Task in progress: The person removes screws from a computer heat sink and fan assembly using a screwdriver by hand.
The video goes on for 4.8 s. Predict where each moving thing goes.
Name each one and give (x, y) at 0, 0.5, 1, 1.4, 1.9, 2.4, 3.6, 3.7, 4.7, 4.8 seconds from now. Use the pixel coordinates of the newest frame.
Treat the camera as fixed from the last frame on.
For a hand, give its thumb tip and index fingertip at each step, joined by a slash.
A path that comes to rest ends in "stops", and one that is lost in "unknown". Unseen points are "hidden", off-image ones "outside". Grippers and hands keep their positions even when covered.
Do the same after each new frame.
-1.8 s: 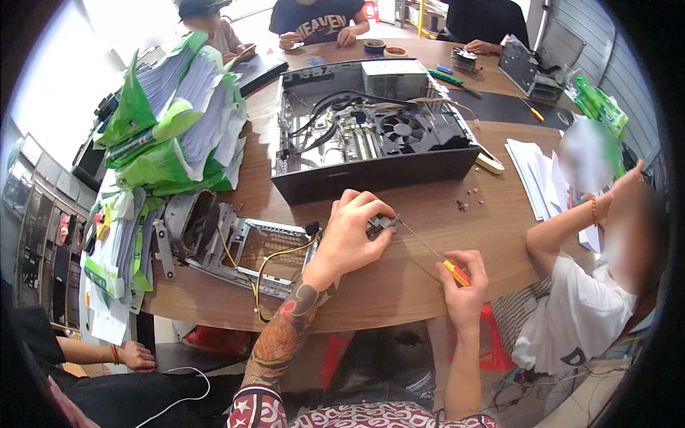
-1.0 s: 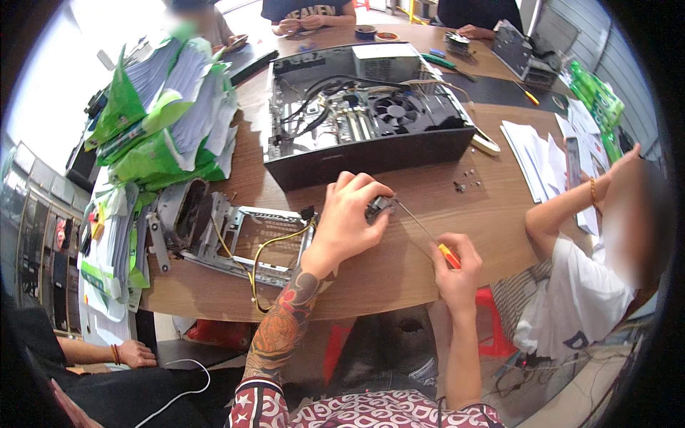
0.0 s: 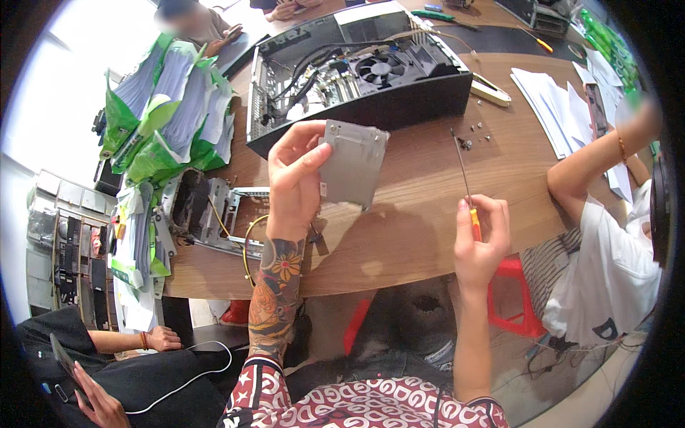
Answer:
grey metal module with purple glass window: (352, 164) (316, 184) (330, 203) (380, 211) (389, 212) (372, 211) (363, 214) stops
yellow and red screwdriver: (470, 200) (471, 197) (466, 196) (460, 198) (427, 221) (442, 237) (421, 286) stops
left hand: (324, 148)/(327, 126) (254, 191)/(280, 134) (274, 198)/(292, 151) (337, 193)/(350, 167) (351, 213)/(357, 169) (398, 236)/(341, 176) (390, 240)/(341, 184) (391, 241)/(341, 185) (389, 237)/(340, 187) (390, 234)/(339, 188)
right hand: (467, 202)/(472, 202) (468, 203)/(472, 203) (465, 205)/(468, 205) (448, 212)/(453, 203) (388, 242)/(414, 211) (428, 260)/(436, 232) (420, 300)/(418, 283) (420, 301)/(417, 283) (419, 299)/(423, 276) (420, 300)/(424, 275)

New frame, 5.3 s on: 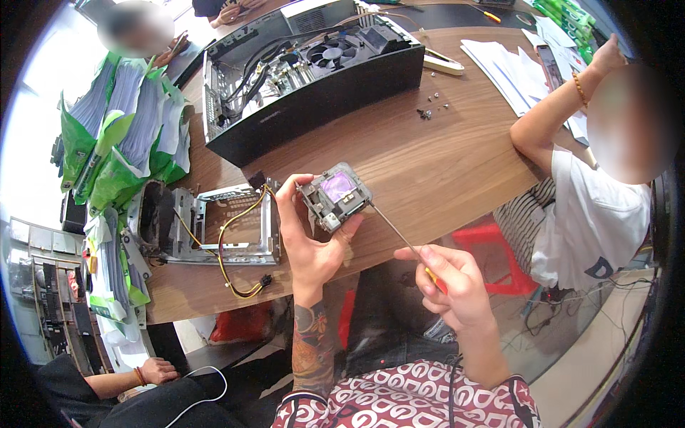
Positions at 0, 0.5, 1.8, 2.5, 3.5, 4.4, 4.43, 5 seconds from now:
grey metal module with purple glass window: (336, 196) (339, 195) (361, 208) (349, 198) (350, 200) (345, 197) stops
yellow and red screwdriver: (413, 251) (411, 253) (410, 269) (414, 250) (420, 254) (418, 244) (418, 244) (409, 264)
left hand: (367, 217)/(309, 174) (370, 218)/(314, 174) (382, 234)/(338, 178) (373, 220)/(326, 180) (370, 221)/(324, 178) (367, 217)/(324, 175) (369, 216)/(326, 175) (366, 219)/(317, 173)
right hand: (424, 251)/(400, 257) (409, 261)/(412, 252) (417, 266)/(421, 303) (417, 249)/(424, 273) (421, 261)/(396, 264) (416, 250)/(408, 249) (416, 249)/(412, 243) (406, 253)/(383, 257)

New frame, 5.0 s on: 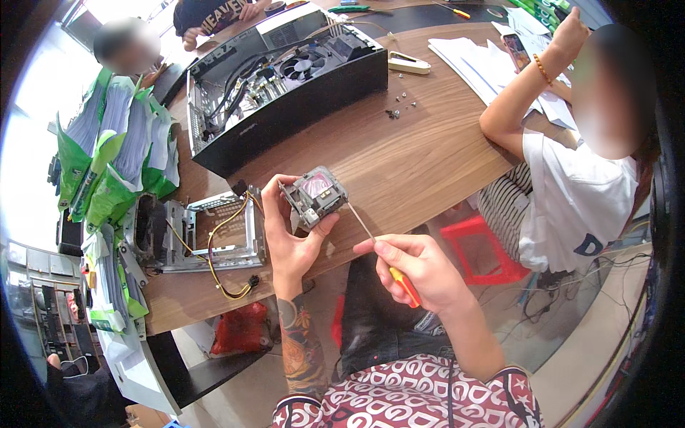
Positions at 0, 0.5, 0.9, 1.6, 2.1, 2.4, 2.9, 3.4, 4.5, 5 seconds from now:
yellow and red screwdriver: (384, 255) (393, 234) (395, 246) (398, 244) (399, 246) (396, 243) (397, 247) (401, 233) (403, 250) (405, 241)
right hand: (380, 244)/(359, 250) (388, 244)/(389, 231) (397, 251)/(373, 247) (402, 249)/(398, 245) (410, 243)/(386, 253) (397, 252)/(396, 238) (411, 246)/(398, 272) (410, 245)/(405, 230) (418, 245)/(424, 284) (410, 255)/(416, 243)

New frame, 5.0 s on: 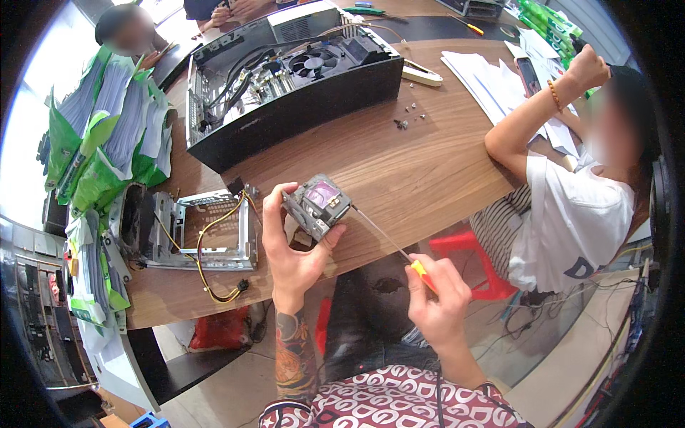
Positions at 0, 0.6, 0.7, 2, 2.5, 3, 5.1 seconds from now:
yellow and red screwdriver: (405, 256) (402, 255) (399, 252) (409, 248) (413, 242) (406, 240) (410, 235)
left hand: (340, 231)/(295, 184) (341, 228)/(293, 182) (336, 229)/(289, 184) (342, 226)/(289, 182) (339, 221)/(294, 177) (338, 213)/(288, 171) (342, 206)/(288, 173)
right hand: (408, 270)/(415, 259) (424, 251)/(411, 297) (415, 254)/(411, 280) (425, 260)/(433, 244) (424, 256)/(432, 244) (417, 246)/(422, 235) (419, 247)/(425, 233)

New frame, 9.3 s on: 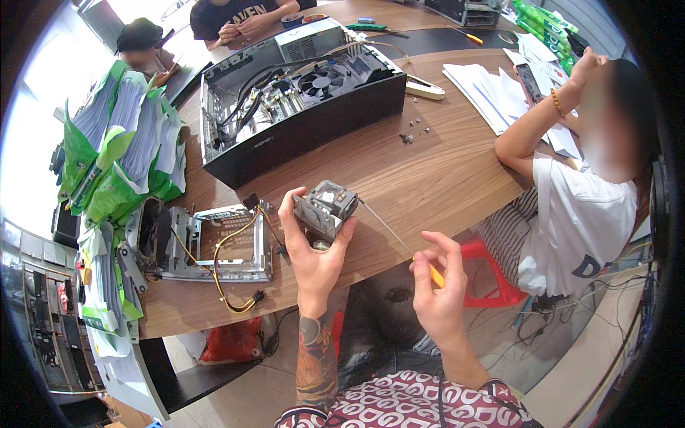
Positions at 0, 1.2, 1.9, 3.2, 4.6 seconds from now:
yellow and red screwdriver: (409, 251) (404, 253) (408, 253) (423, 249) (419, 246)
right hand: (413, 260)/(424, 237) (404, 262)/(408, 247) (408, 261)/(412, 249) (425, 257)/(427, 246) (421, 256)/(422, 244)

